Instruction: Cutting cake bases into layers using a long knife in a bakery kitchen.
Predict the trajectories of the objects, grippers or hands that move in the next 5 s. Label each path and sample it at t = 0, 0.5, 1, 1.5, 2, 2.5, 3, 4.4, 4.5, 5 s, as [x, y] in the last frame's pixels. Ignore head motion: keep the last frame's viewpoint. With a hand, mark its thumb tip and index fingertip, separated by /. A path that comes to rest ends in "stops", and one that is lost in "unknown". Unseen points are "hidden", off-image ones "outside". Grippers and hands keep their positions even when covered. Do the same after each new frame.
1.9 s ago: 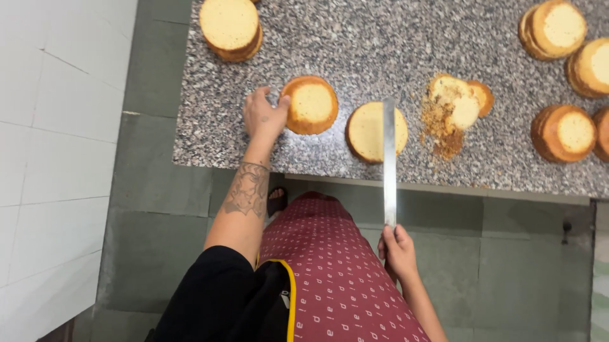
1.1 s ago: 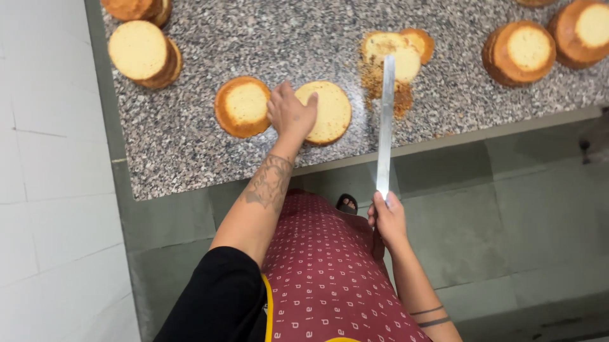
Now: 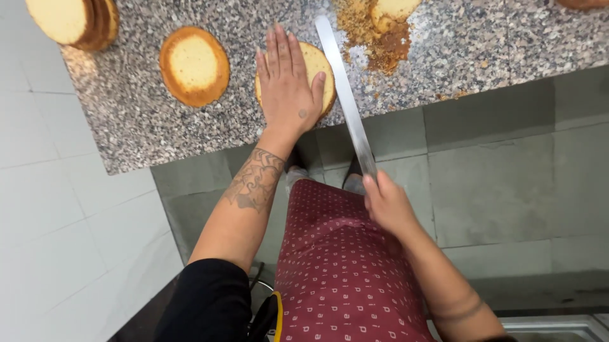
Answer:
long knife with wooden handle: [354, 122] [340, 111] [331, 122] [319, 130] [308, 138] [281, 117] [283, 121] [393, 129] [432, 127] [439, 119]
round cake top layer with browned rim: [194, 66] [194, 66] [194, 66] [194, 66] [194, 66] [194, 66] [194, 66] [312, 68] [317, 70] [293, 71]
left hand: [321, 73]/[287, 35] [319, 76]/[286, 37] [320, 74]/[281, 38] [316, 73]/[289, 42] [311, 74]/[278, 35] [314, 91]/[266, 45] [318, 94]/[274, 43] [269, 61]/[262, 44] [285, 68]/[274, 50] [266, 70]/[256, 54]
right hand: [366, 178]/[366, 186] [352, 159]/[361, 171] [344, 166]/[349, 177] [329, 163]/[338, 175] [321, 172]/[329, 186] [305, 159]/[310, 169] [306, 178]/[307, 187] [383, 172]/[379, 186] [407, 172]/[400, 183] [426, 165]/[421, 179]

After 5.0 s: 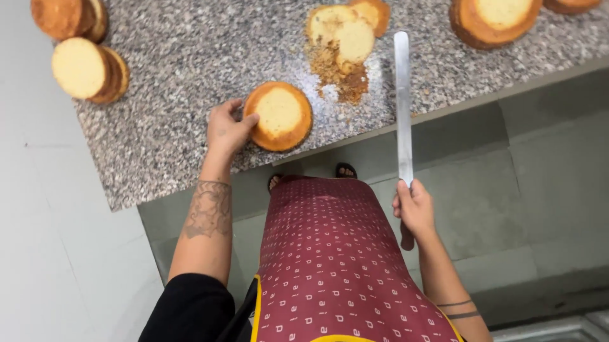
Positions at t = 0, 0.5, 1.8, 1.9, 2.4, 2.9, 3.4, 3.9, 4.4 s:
long knife with wooden handle: [404, 143] [345, 136] [223, 130] [260, 103] [378, 91] [371, 215] [382, 188] [404, 146] [385, 106]
round cake top layer with browned rim: [278, 116] [291, 116] [163, 166] [165, 163] [206, 127] [211, 116] [209, 114] [221, 110] [217, 109]
round pale cut cake base: hidden hidden [192, 165] [194, 162] [239, 133] [246, 122] hidden hidden hidden
pile of brown cake crumbs: [341, 76] [341, 76] [341, 76] [343, 73] [288, 85] stops
left hand: [256, 117]/[246, 105] [273, 115]/[261, 105] [127, 174]/[133, 164] [129, 172]/[137, 162] [177, 129]/[178, 116] [184, 114]/[186, 103] [183, 110]/[181, 98] [189, 107]/[190, 99] [184, 106]/[185, 98]
right hand: [401, 182]/[400, 195] [390, 165]/[390, 177] [327, 169]/[326, 151] [354, 147]/[355, 127] [395, 128]/[387, 138] [378, 230]/[373, 249] [400, 223]/[401, 234] [427, 178]/[431, 189] [423, 130]/[424, 144]

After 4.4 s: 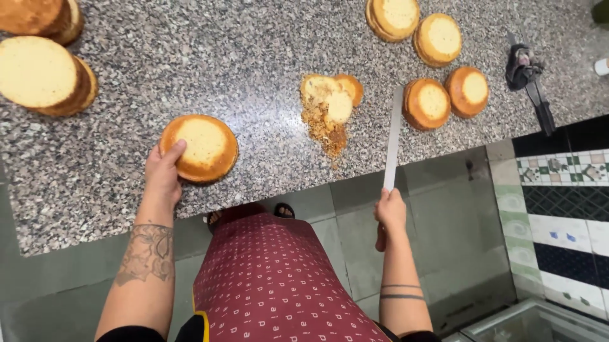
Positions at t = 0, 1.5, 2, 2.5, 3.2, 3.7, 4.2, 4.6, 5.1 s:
long knife with wooden handle: [390, 169] [370, 130] [329, 147] [308, 121] [339, 118] stops
round cake top layer with browned rim: [199, 147] [208, 156] [227, 160] [233, 176] [254, 184] [266, 182] [262, 171] [267, 164] [268, 166]
left hand: [181, 142]/[179, 133] [189, 151]/[186, 146] [209, 156]/[206, 150] [211, 172]/[215, 160] [228, 179]/[231, 169] [243, 179]/[243, 170] [228, 166]/[210, 157] [240, 167]/[222, 158] [244, 167]/[227, 158]
right hand: [384, 187]/[383, 197] [380, 168]/[378, 159] [342, 195]/[342, 182] [303, 168]/[311, 145] [276, 175]/[274, 162] [286, 178]/[286, 165] [302, 166]/[314, 151] [299, 158]/[305, 140] [285, 173]/[294, 143]

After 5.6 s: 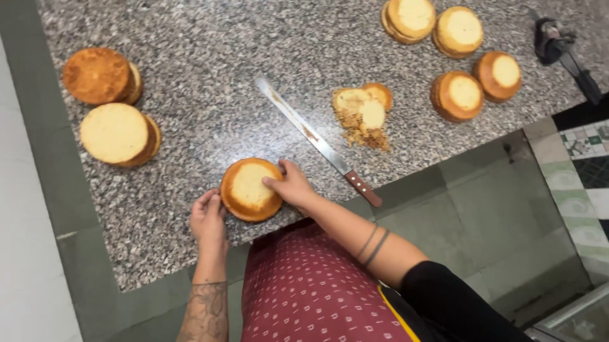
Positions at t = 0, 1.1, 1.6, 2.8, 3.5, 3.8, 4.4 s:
round cake top layer with browned rim: [252, 188] [554, 115] [546, 96] stops
bunch of thin cake trimmings: [364, 105] [364, 105] [364, 105] [359, 97] [353, 102] [349, 103] [358, 106]
right hand: [265, 181]/[282, 160] [562, 120]/[562, 124] [525, 95]/[526, 98] [370, 96]/[379, 82] [361, 99]/[365, 94] [358, 106]/[365, 95] [373, 105]/[365, 88]

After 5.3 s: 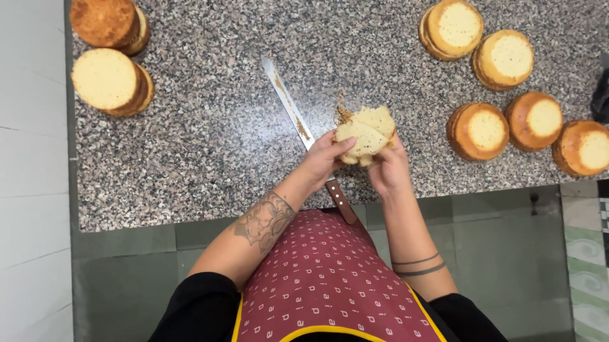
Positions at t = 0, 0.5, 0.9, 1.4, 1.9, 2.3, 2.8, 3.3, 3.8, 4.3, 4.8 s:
long knife with wooden handle: [307, 140] [307, 140] [301, 141] [368, 137] [406, 136] [418, 101] [365, 123] [391, 113] [386, 120] stops
bunch of thin cake trimmings: [365, 134] [331, 144] [259, 146] [249, 158] [248, 159] [249, 160] [252, 156] [250, 160] [255, 159] [261, 157] [263, 160]
pile of brown cake crumbs: [343, 112] [343, 112] [343, 112] [343, 112] [343, 112] [343, 112] [350, 140] [348, 145] [328, 138] [324, 136] [332, 145]
left hand: [353, 138]/[354, 130] [326, 148]/[325, 141] [251, 152]/[248, 140] [238, 159]/[238, 148] [243, 155]/[243, 147] [242, 158]/[241, 149] [241, 159]/[239, 151] [240, 161]/[239, 153] [241, 161]/[240, 152] [245, 162]/[244, 154] [246, 163]/[245, 156]
right hand: [373, 140]/[377, 117] [336, 171]/[340, 135] [314, 191]/[318, 163] [372, 172]/[372, 167] [408, 165]/[416, 145] [418, 124]/[425, 105] [395, 135]/[383, 124] [397, 149]/[412, 131] [311, 143]/[325, 119] [309, 148]/[310, 131] [322, 158]/[335, 131]

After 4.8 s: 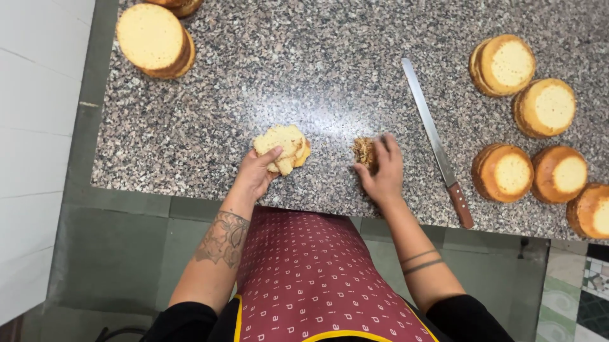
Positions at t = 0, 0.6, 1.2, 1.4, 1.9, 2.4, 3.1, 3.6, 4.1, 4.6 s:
long knife with wooden handle: [437, 144] [437, 144] [437, 144] [437, 144] [437, 144] [437, 144] [438, 140] [449, 143] [393, 132] [414, 180]
bunch of thin cake trimmings: [283, 148] [285, 150] [284, 148] [283, 148] [288, 146] [305, 148] [304, 151] [307, 152] [294, 149] [238, 162]
left hand: [279, 149]/[276, 141] [280, 150]/[280, 141] [280, 148]/[279, 141] [280, 148]/[279, 140] [284, 147]/[282, 138] [298, 146]/[300, 140] [309, 150]/[302, 140] [309, 147]/[304, 140] [290, 149]/[290, 139] [218, 170]/[233, 151]
right hand: [354, 163]/[374, 139] [311, 159]/[318, 155] [340, 137]/[350, 151] [360, 141]/[365, 142] [361, 160]/[351, 143] [330, 154]/[324, 137] [429, 161]/[449, 146] [447, 161]/[449, 153] [402, 146]/[397, 137] [407, 197]/[412, 186]

